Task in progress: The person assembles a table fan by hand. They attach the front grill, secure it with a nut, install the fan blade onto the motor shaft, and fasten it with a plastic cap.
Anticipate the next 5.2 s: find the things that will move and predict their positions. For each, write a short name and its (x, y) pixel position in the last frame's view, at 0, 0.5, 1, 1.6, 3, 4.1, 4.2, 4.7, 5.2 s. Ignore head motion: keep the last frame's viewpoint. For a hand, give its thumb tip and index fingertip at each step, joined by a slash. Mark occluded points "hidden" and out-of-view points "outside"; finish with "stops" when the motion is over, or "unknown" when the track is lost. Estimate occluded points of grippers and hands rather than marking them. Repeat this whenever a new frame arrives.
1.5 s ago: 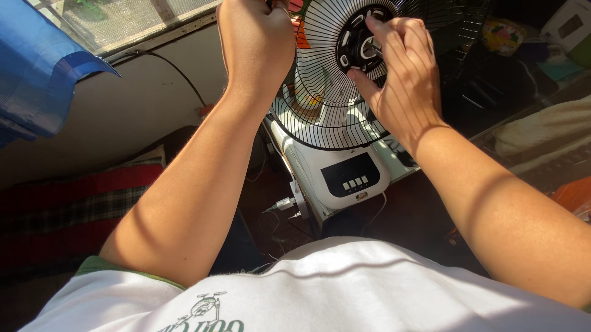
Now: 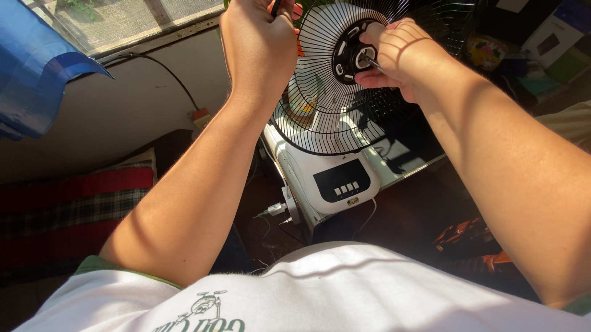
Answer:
black plastic lock nut: (365, 57) (365, 55) (366, 55) (367, 57) (368, 51) (368, 49) (368, 48) (369, 48) (365, 72)
left hand: (281, 2)/(294, 9) (284, 5)/(297, 13) (282, 8)/(293, 32) (282, 12)/(298, 18) (299, 4)/outside (301, 5)/(307, 3) (301, 5)/(309, 2) (302, 5)/(309, 5) (307, 15)/(289, 8)
right hand: (367, 36)/(374, 45) (371, 27)/(367, 49) (381, 20)/(368, 45) (387, 30)/(377, 41) (356, 61)/(381, 44) (354, 55)/(387, 29) (356, 55)/(387, 24) (357, 47)/(389, 25) (373, 51)/(406, 34)

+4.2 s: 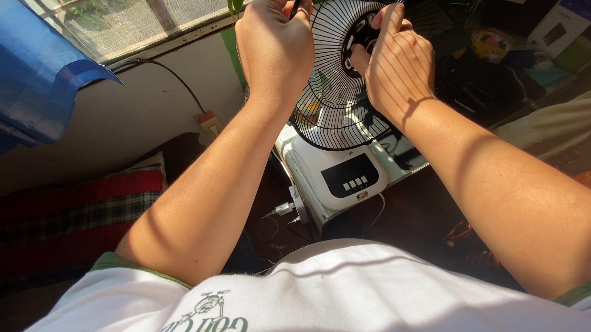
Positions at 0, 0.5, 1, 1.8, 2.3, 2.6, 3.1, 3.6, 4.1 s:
black wire fan grill: (365, 53) (365, 53) (368, 54) (353, 57) (337, 63) (318, 72) stops
black plastic lock nut: (368, 44) (368, 44) (354, 66) stops
left hand: (300, 4)/(308, 1) (300, 4)/(308, 4) (306, 14)/(287, 8) (260, 20)/(268, 23) (251, 62)/(236, 64) (225, 172)/(200, 166) outside outside outside
right hand: (356, 52)/(386, 20) (357, 44)/(388, 20) (373, 48)/(406, 29) (420, 118)/(417, 112) (396, 160)/(397, 148) (348, 201)/(343, 196) (251, 320)/(245, 311) outside outside

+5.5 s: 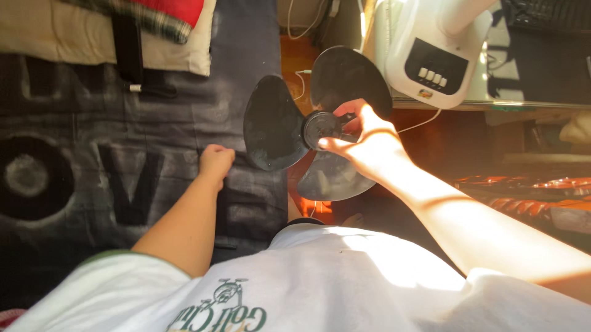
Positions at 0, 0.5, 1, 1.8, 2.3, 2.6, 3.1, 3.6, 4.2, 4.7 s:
black three-wing fan blade: (320, 131) (491, 82) outside outside outside outside outside outside outside outside
left hand: (232, 156)/(228, 151) (450, 92)/(433, 84) outside outside outside outside outside outside outside outside
right hand: (324, 147)/(340, 115) (519, 97)/(550, 67) outside outside outside outside outside outside outside outside

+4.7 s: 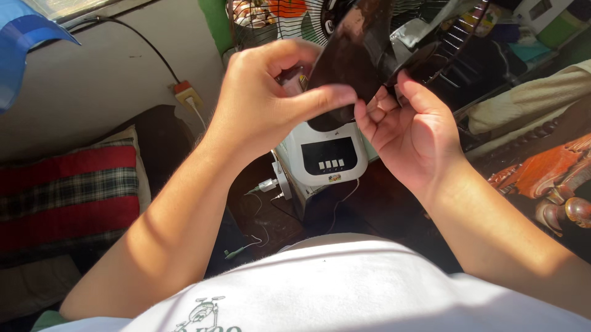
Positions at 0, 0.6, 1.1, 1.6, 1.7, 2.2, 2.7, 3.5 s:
black wire fan grill: (332, 23) (332, 23) (332, 23) (370, 21) (368, 23) (365, 28) (366, 30) (354, 25)
black three-wing fan blade: (392, 60) (385, 37) (409, 51) (402, 58) (401, 56) (391, 56) (392, 55) (396, 45)
small white plastic cap: (293, 85) hidden hidden hidden hidden (226, 2) (233, 12) (240, 21)
left hand: (343, 93)/(326, 72) (288, 30)/(289, 38) outside/(259, 5) outside outside (246, 35)/(258, 12) (256, 49)/(276, 8) (263, 54)/outside
right hand: (406, 76)/(391, 74) (367, 82)/(434, 21) (373, 83)/(445, 53) (365, 89)/(431, 46) (364, 88)/(431, 44) (366, 86)/(423, 44) (369, 84)/(422, 36) (371, 79)/(426, 25)

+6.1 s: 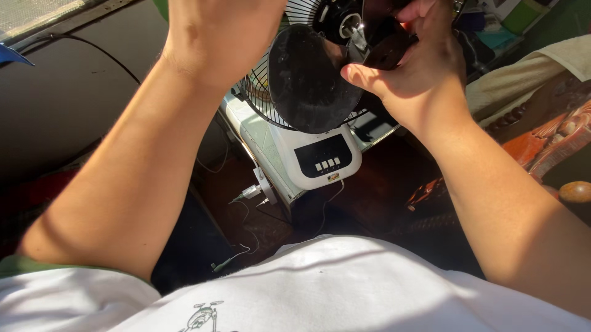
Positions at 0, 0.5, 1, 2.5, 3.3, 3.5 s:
black three-wing fan blade: (374, 44) (355, 57) (407, 79) (441, 97) (405, 111) (387, 88)
small white plastic cap: hidden hidden hidden (332, 58) (307, 46) hidden
right hand: (348, 74)/(410, 15) (336, 78)/(381, 38) (379, 97)/(417, 72) (411, 131)/(462, 55) (370, 130)/(400, 86) (371, 108)/(374, 96)

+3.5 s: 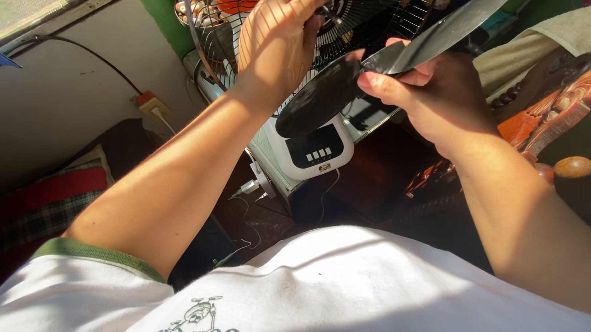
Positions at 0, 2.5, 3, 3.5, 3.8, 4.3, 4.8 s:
black wire fan grill: (314, 28) (349, 44) (335, 32) (332, 33) (337, 35) (346, 30) (347, 36)
black three-wing fan blade: (379, 65) (401, 76) (382, 66) (377, 73) (390, 64) (402, 81) (394, 78)
left hand: (308, 17)/outside outside outside outside outside outside outside
right hand: (364, 85)/(366, 74) (454, 29)/(382, 74) (415, 22)/(366, 71) (407, 21)/(360, 52) (421, 24)/(365, 55) (427, 51)/(369, 56) (434, 30)/(380, 51)

